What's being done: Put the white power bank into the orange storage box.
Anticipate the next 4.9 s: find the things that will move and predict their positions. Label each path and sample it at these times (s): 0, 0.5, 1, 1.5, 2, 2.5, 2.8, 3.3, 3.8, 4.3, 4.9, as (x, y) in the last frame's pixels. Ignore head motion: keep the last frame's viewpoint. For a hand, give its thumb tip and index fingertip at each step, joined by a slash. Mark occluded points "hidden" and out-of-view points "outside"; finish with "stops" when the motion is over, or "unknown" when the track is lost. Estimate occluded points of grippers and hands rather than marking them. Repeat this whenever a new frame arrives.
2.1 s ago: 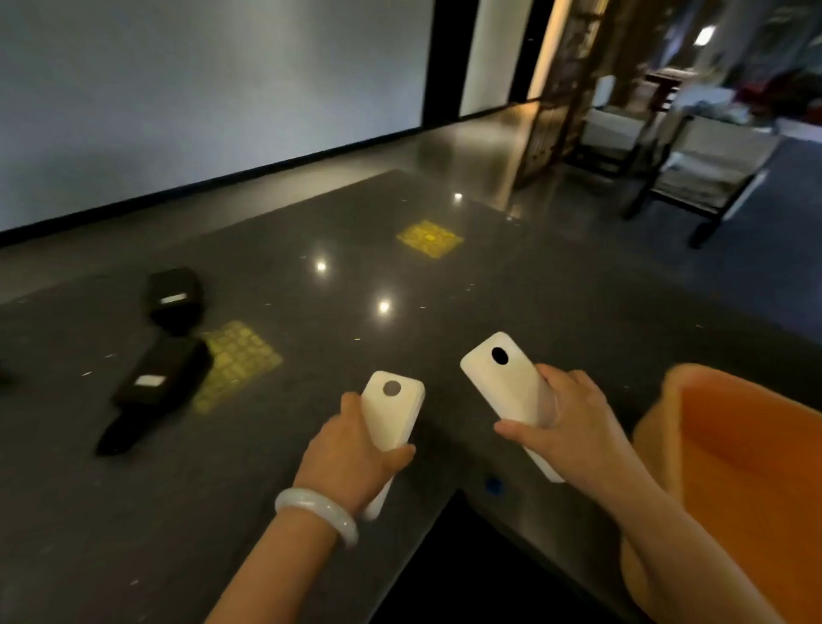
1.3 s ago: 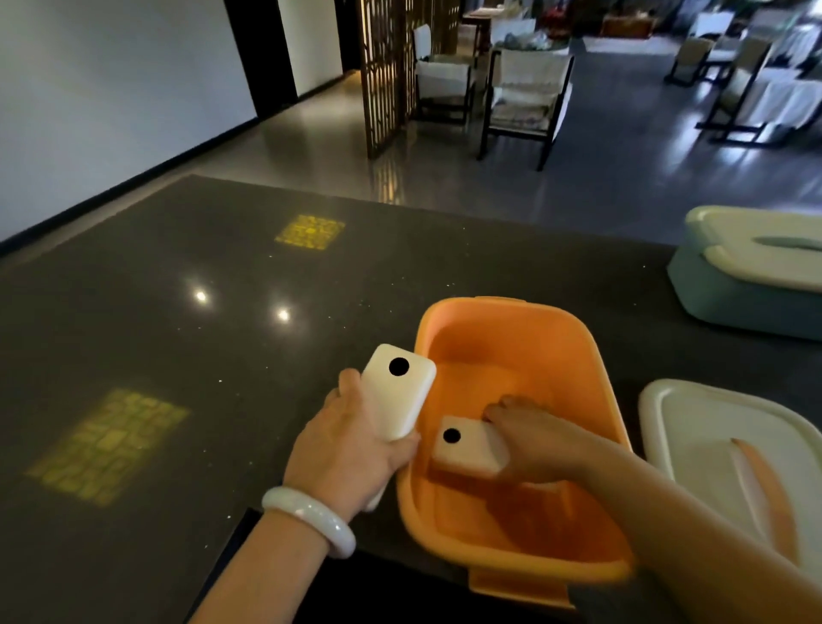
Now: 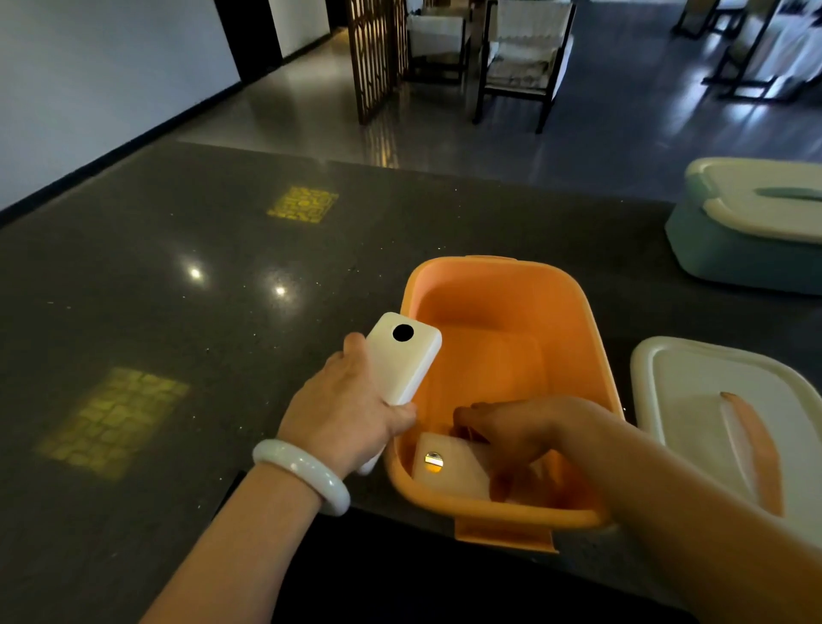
white power bank with round black display: (462, 470) (485, 474) (485, 474) (485, 474) hidden hidden hidden hidden hidden hidden hidden
white power bank with round black display: (392, 377) (420, 329) (454, 331) (478, 388) (477, 457) (483, 464) (491, 470) (491, 470) (491, 469) (488, 460) (488, 460)
left hand: (416, 404)/(372, 346) (443, 364)/(393, 300) (451, 316)/(436, 302) (405, 336)/(402, 330) (403, 341)/(402, 332) (403, 342)/(401, 334) (402, 343)/(397, 333) (403, 343)/(399, 332) (401, 342)/(392, 331) (409, 349)/(411, 343) (64, 505)/(20, 488)
right hand: (490, 494)/(450, 441) (467, 317)/(443, 316) (454, 329)/(456, 299) (476, 426)/(464, 359) (487, 482)/(459, 426) (485, 457)/(451, 426) (497, 463)/(459, 435) (496, 459)/(462, 431) (494, 458)/(460, 437) (472, 401)/(457, 383) (181, 432)/(136, 407)

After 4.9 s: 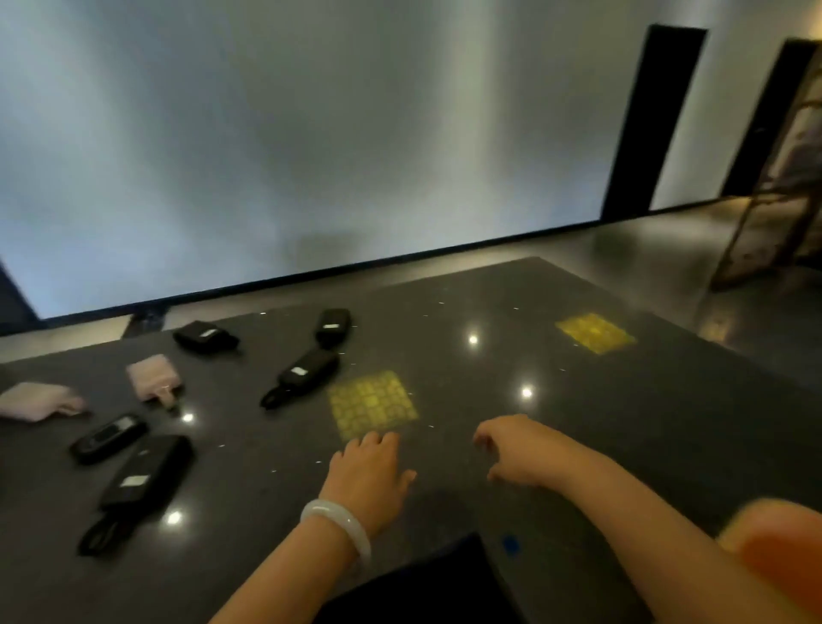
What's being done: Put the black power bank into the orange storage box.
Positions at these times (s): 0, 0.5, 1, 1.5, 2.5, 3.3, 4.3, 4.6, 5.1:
black power bank with strap and white label: (334, 327) (334, 327) (334, 327) (330, 321) (361, 397) (521, 434) outside outside outside
black power bank with strap and white label: (308, 371) (308, 371) (310, 358) (290, 370) (293, 370) (417, 414) (695, 584) stops
left hand: (414, 464)/(400, 436) (294, 414)/(280, 390) (317, 375)/(295, 347) (297, 376)/(271, 356) (308, 380)/(277, 365) (431, 432)/(403, 410) outside/(674, 527) outside/(673, 519) outside/(664, 513)
right hand: (487, 476)/(469, 436) (328, 402)/(338, 379) (324, 359)/(341, 343) (315, 325)/(348, 309) (351, 418)/(380, 373) (501, 457)/(560, 421) outside outside outside

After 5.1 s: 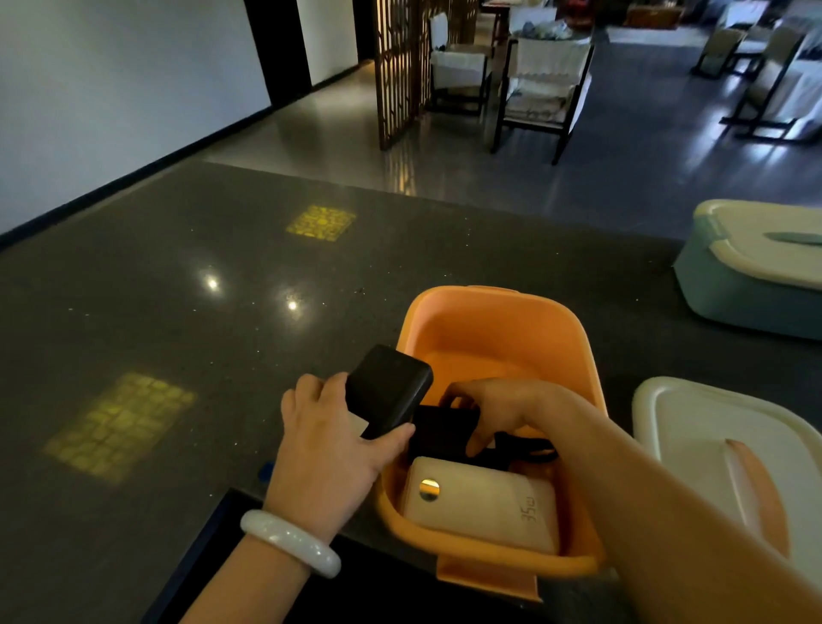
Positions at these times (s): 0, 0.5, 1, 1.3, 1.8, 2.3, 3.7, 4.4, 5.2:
black power bank with strap and white label: (381, 395) (380, 393) (441, 357) (454, 364) (471, 355) (451, 421) (459, 431) (458, 430) hidden
left hand: (410, 419)/(347, 356) (413, 417)/(351, 361) (451, 335)/(409, 331) (437, 351)/(439, 337) (402, 363)/(399, 337) (399, 369)/(396, 344) (397, 372)/(394, 348) (393, 371)/(396, 355) outside
right hand: (470, 451)/(439, 404) (461, 439)/(439, 399) (474, 332)/(445, 334) (469, 336)/(453, 344) (472, 392)/(462, 332) (464, 447)/(443, 390) (452, 419)/(438, 398) (451, 371)/(441, 359) outside

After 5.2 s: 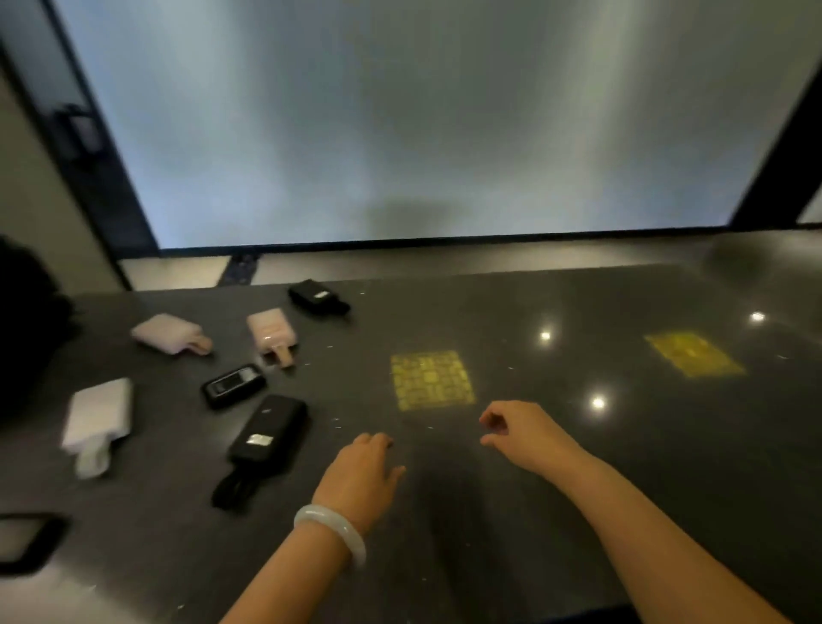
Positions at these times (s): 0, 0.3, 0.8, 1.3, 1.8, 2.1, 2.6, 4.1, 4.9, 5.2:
black power bank with strap and white label: (313, 296) (313, 296) (313, 296) (313, 296) (315, 293) (329, 304) (347, 335) outside outside outside
large black power bank with strap and printed label: (267, 432) (266, 423) (293, 395) (306, 362) (306, 360) (306, 360) (305, 361) outside outside outside
left hand: (405, 461)/(395, 434) (299, 450)/(271, 415) (311, 417)/(289, 379) (325, 382)/(301, 349) (327, 383)/(302, 350) (326, 381)/(301, 348) (328, 380)/(301, 348) outside outside outside
right hand: (480, 440)/(480, 424) (370, 423)/(373, 408) (350, 378)/(360, 353) (331, 312)/(354, 289) (315, 309)/(334, 289) (332, 324)/(350, 302) (347, 363)/(375, 335) outside outside outside

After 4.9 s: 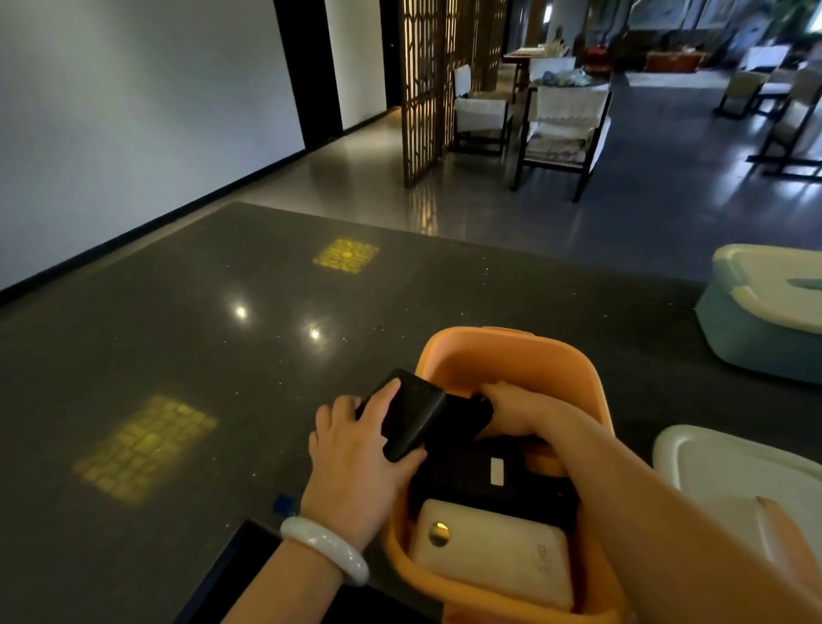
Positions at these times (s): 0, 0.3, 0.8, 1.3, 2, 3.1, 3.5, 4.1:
black power bank with strap and white label: (465, 414) (467, 419) (485, 433) (485, 433) (485, 433) hidden hidden hidden
large black power bank with strap and printed label: (399, 417) (401, 416) (407, 404) (453, 412) (482, 372) (470, 421) stops
left hand: (424, 439)/(395, 364) (423, 436)/(393, 364) (434, 424)/(403, 354) (438, 382)/(435, 369) (409, 396)/(416, 389) (414, 406)/(427, 420) (414, 408)/(425, 418) (405, 406)/(412, 399)
right hand: (474, 433)/(469, 402) (477, 436)/(463, 399) (459, 377)/(452, 384) (473, 365)/(455, 354) (479, 404)/(477, 347) (470, 413)/(462, 403) (471, 412)/(465, 399) (468, 378)/(467, 369)

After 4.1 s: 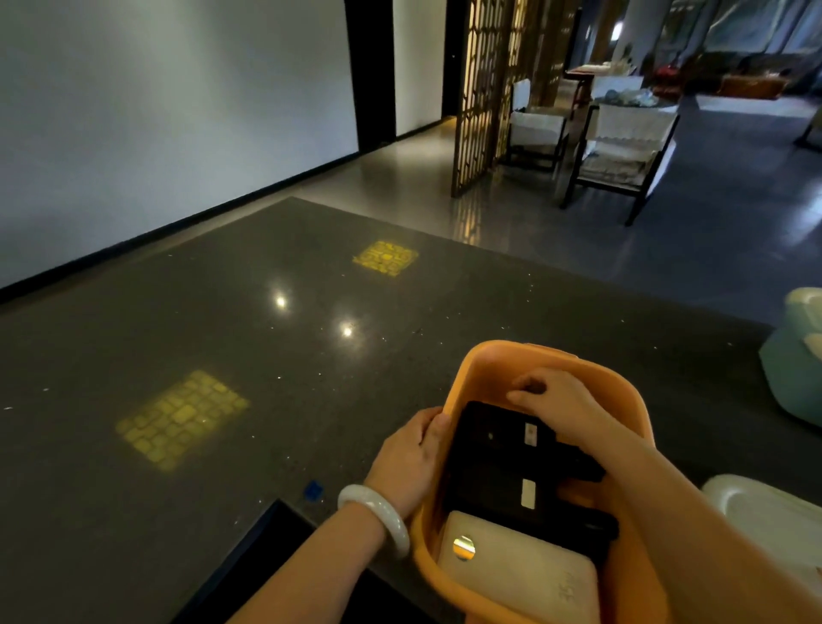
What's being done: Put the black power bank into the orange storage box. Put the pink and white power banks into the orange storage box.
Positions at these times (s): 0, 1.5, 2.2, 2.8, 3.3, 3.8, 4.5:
pink power bank with red-bordered sticker: hidden outside outside outside outside outside (12, 449)
left hand: (444, 412)/(450, 406) outside outside outside outside outside outside
right hand: (508, 394)/(507, 385) outside outside outside outside outside (26, 474)/(101, 405)

